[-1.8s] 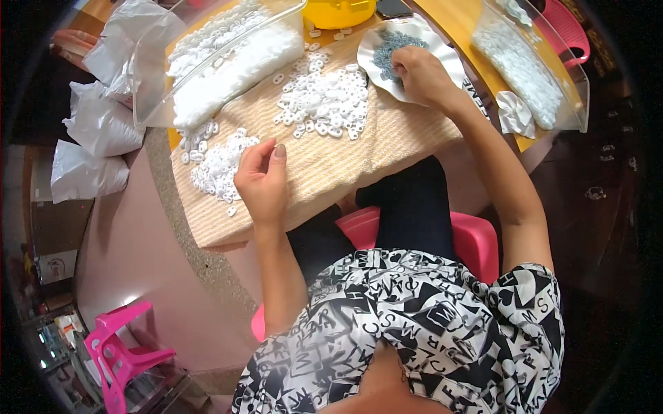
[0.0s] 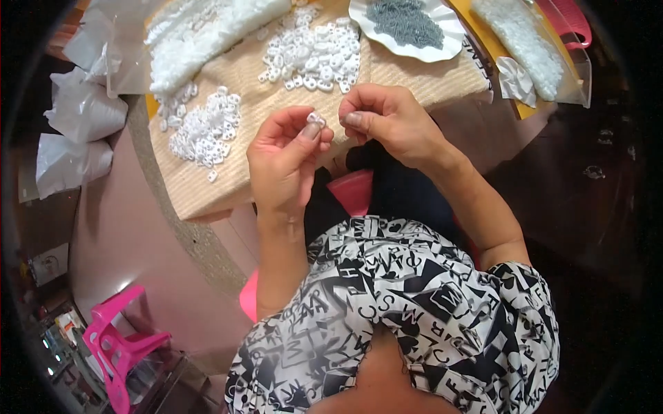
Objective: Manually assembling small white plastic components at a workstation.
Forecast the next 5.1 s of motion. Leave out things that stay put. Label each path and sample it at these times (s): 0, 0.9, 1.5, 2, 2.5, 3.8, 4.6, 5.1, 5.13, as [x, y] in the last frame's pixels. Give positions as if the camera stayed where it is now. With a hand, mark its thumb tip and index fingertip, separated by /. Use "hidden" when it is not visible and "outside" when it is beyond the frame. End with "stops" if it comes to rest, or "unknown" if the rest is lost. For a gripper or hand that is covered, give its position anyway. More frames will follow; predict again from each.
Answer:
white plastic cord-lock plunger: [316, 120] [336, 132] [338, 132] [335, 130] [326, 121] [322, 125] [335, 128] stops
small metal spring: [343, 121] [341, 128] hidden hidden [333, 121] [328, 123] [340, 128] stops
left hand: [313, 127]/[309, 110] [331, 136]/[327, 121] [335, 137]/[333, 126] [331, 134]/[330, 125] [322, 126]/[319, 115] [317, 131]/[315, 118] [332, 133]/[329, 123] stops
right hand: [350, 119]/[346, 122] [346, 123]/[347, 129] [348, 128]/[344, 131] [341, 124]/[340, 129] [350, 113]/[341, 110] [358, 111]/[340, 101] [358, 119]/[350, 110] stops

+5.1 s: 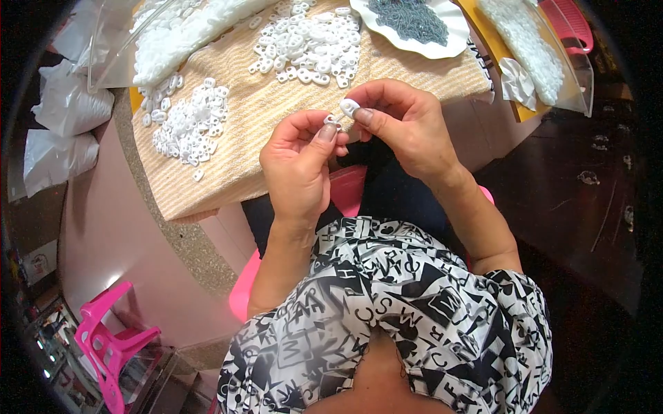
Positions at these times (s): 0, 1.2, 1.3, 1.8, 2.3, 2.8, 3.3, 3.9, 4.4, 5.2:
white plastic cord-lock plunger: [331, 121] [340, 126] [343, 129] [344, 132] [338, 122] [333, 125] [335, 125] [338, 126] [340, 127] [347, 157]
white oval cord-lock housing: [349, 107] hidden hidden hidden hidden [359, 104] [353, 112] [351, 117] [346, 118] [351, 149]
left hand: [329, 126]/[326, 114] [337, 132]/[334, 119] [340, 133]/[337, 122] [344, 137]/[340, 127] [334, 130]/[330, 121] [329, 130]/[325, 118] [331, 130]/[329, 119] [333, 132]/[330, 120] [336, 131]/[334, 120] [352, 165]/[347, 133]
right hand: [359, 114]/[349, 100] [362, 126]/[362, 119] [361, 125]/[363, 121] [359, 132]/[361, 128] [355, 122]/[355, 118] [369, 114]/[353, 93] [365, 122]/[353, 102] [364, 126]/[350, 109] [358, 124]/[345, 106] [360, 146]/[362, 145]

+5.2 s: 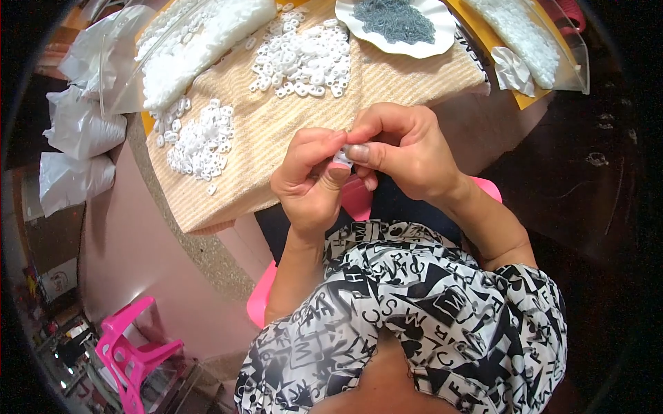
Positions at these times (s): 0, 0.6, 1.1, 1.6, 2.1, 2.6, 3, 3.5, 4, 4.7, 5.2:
white plastic cord-lock plunger: [341, 161] [342, 163] [337, 147] [337, 153] [334, 150] [336, 141] [342, 150] [340, 138] [343, 168] [342, 154] hidden
white oval cord-lock housing: [344, 154] [344, 156] [339, 138] [340, 148] [335, 141] [339, 132] [344, 141] [345, 131] [346, 164] [346, 150] hidden
left hand: [346, 169]/[340, 140] [347, 171]/[338, 147] [325, 163]/[330, 123] [325, 154]/[332, 134] [307, 147]/[320, 124] [352, 158]/[324, 128] [348, 154]/[334, 136] [324, 148]/[331, 127] [333, 169]/[337, 153] [327, 148]/[338, 136] [333, 124]/[334, 123]
right hand: [352, 150]/[354, 149] [352, 150]/[350, 152] [352, 133]/[342, 129] [350, 145]/[342, 143] [351, 137]/[338, 133] [352, 131]/[341, 125] [357, 143]/[347, 135] [357, 133]/[351, 126] [357, 165]/[351, 161] [360, 153]/[350, 145] outside

